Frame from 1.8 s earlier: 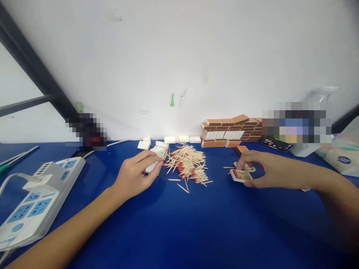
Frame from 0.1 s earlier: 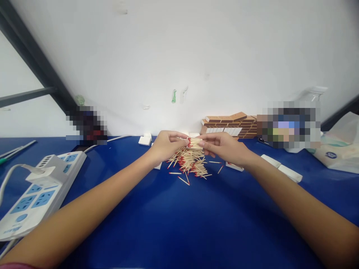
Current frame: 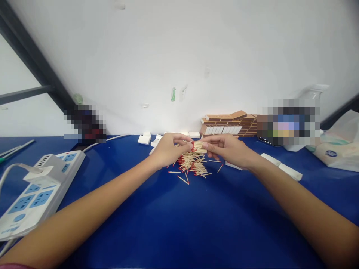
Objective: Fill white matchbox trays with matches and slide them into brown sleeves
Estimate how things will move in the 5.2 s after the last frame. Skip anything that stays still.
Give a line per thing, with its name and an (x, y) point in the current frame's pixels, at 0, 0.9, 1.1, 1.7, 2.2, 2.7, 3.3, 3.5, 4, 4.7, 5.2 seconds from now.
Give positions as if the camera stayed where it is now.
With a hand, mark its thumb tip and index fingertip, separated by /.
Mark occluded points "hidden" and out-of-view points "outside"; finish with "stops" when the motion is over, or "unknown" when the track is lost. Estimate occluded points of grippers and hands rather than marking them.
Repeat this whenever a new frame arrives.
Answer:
white matchbox tray: (198, 144) (201, 146) (200, 144) (183, 124) (183, 127) (183, 131) stops
white matchbox tray: (234, 166) (234, 166) (234, 166) (234, 166) (232, 158) (204, 142) (194, 140) (195, 140) (188, 163) (172, 194) (181, 184)
left hand: (193, 147)/(193, 143) (192, 149)/(199, 145) (193, 147)/(200, 142) (180, 124)/(181, 123) (193, 128)/(191, 131) (199, 136)/(197, 144) (187, 139)/(189, 137) (186, 142)/(190, 140) (178, 160)/(181, 154) (173, 204)/(177, 189) (178, 194)/(180, 179)
right hand: (200, 146)/(195, 146) (206, 146)/(200, 145) (207, 145)/(201, 142) (227, 138)/(227, 142) (233, 163)/(233, 158) (204, 148)/(199, 139) (199, 144)/(196, 140) (201, 143)/(196, 140) (194, 162)/(190, 159) (188, 174)/(188, 177) (190, 172)/(191, 175)

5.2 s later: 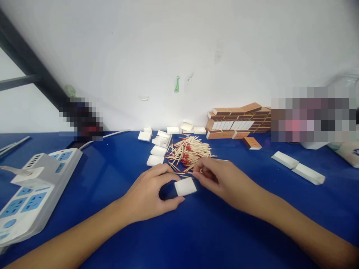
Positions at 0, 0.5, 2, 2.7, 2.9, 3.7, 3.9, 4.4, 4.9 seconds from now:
white matchbox tray: (185, 187) (187, 187) (182, 180) (180, 181) (179, 182) (180, 183) (180, 183) (181, 185) (181, 187)
red-tipped match: hidden hidden (180, 152) (178, 182) (177, 185) (180, 190) stops
red-tipped match: hidden hidden hidden hidden hidden hidden (213, 180) (211, 179) (203, 180)
left hand: (182, 199)/(184, 181) (181, 195)/(183, 182) (177, 189)/(178, 177) (175, 189)/(177, 179) (175, 189)/(177, 179) (175, 190)/(178, 179) (175, 191)/(176, 179) (175, 194)/(178, 181) (176, 194)/(178, 180)
right hand: (195, 174)/(197, 177) (191, 174)/(193, 178) (182, 156)/(180, 157) (180, 178)/(182, 180) (179, 179)/(180, 181) (187, 175)/(186, 180) (203, 157)/(204, 161) (214, 183)/(219, 181) (204, 182)/(213, 185)

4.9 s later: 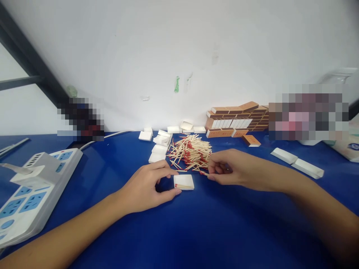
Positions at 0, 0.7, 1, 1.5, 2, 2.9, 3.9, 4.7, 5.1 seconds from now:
red-tipped match: (206, 174) (183, 183) (184, 184) (184, 186) (185, 186) hidden hidden hidden hidden
red-tipped match: hidden hidden hidden hidden hidden hidden (207, 160) (192, 167) (185, 185)
right hand: (207, 177)/(215, 179) (184, 180)/(191, 184) (188, 181)/(196, 185) (188, 182)/(193, 187) (188, 184)/(195, 190) (212, 164)/(216, 165) (206, 161)/(214, 164) (197, 164)/(199, 168) (188, 183)/(184, 187)

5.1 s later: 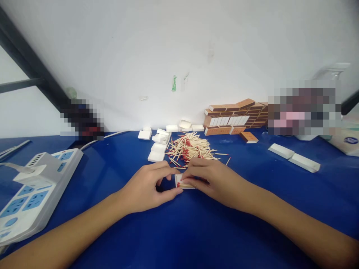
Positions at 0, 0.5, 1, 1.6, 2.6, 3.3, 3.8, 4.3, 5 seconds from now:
red-tipped match: hidden hidden hidden (205, 163) (183, 179) (185, 179) (183, 179) hidden hidden
right hand: (186, 179)/(183, 183) (199, 157)/(198, 162) (208, 166)/(212, 167) (206, 162)/(213, 166) (185, 181)/(188, 183) (190, 178)/(191, 180) (190, 179)/(193, 184) (217, 163)/(221, 166) (216, 165)/(217, 167)

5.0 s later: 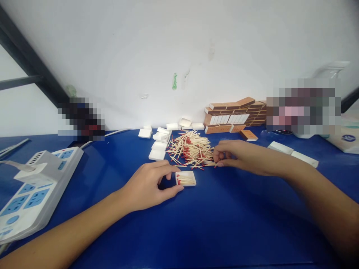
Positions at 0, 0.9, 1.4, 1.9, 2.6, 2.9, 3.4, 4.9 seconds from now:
red-tipped match: (215, 164) (214, 169) (211, 174) (184, 177) hidden hidden hidden hidden
right hand: (217, 162)/(218, 164) (217, 166)/(221, 169) (211, 172)/(217, 175) (191, 174)/(192, 178) (190, 174)/(194, 177) (222, 160)/(223, 159) (225, 166)/(230, 165) (204, 152)/(208, 156)

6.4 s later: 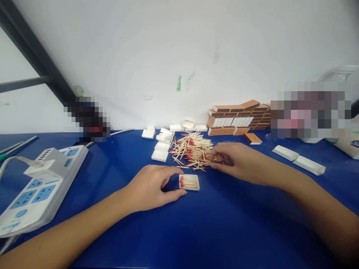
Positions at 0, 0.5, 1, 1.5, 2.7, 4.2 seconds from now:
red-tipped match: hidden (205, 169) (209, 183) hidden (185, 167) hidden
right hand: (209, 165)/(214, 167) (207, 168)/(214, 170) (208, 163)/(217, 168) (192, 180)/(196, 184) (189, 171)/(191, 173) (206, 170)/(212, 172)

